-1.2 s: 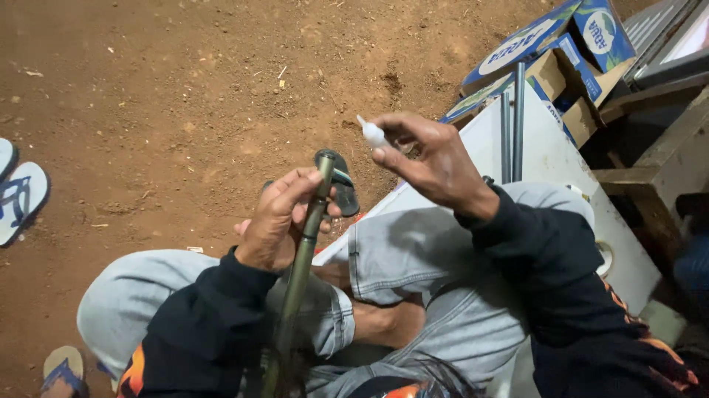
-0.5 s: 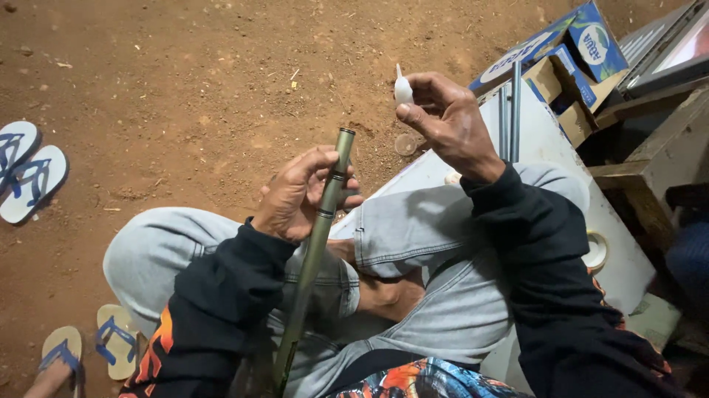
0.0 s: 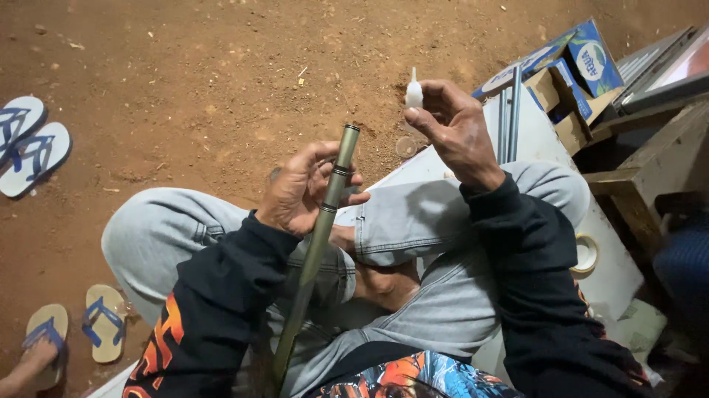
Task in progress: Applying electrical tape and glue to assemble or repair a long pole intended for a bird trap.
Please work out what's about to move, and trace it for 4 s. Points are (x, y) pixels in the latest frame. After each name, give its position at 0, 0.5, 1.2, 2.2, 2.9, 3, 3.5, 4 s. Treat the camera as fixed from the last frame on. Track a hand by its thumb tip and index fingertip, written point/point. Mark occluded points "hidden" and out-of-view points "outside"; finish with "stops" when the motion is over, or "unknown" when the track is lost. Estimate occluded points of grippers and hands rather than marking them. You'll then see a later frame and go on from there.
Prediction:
olive green telescopic pole: (316, 250) (308, 231) (311, 187) (311, 194) (315, 203) (314, 206) (310, 217) (305, 218)
small white glue bottle: (414, 94) (418, 85) (391, 122) (379, 130) (381, 124) (380, 125) (385, 120) (387, 126)
left hand: (328, 143)/(342, 151) (321, 137)/(327, 138) (316, 119)/(326, 122) (318, 122)/(329, 129) (324, 130)/(334, 132) (326, 133)/(333, 133) (325, 142)/(329, 144) (319, 138)/(324, 142)
right hand: (407, 114)/(409, 93) (411, 104)/(413, 84) (395, 136)/(391, 106) (381, 144)/(377, 120) (377, 140)/(379, 116) (377, 140)/(378, 117) (382, 133)/(386, 111) (385, 140)/(387, 116)

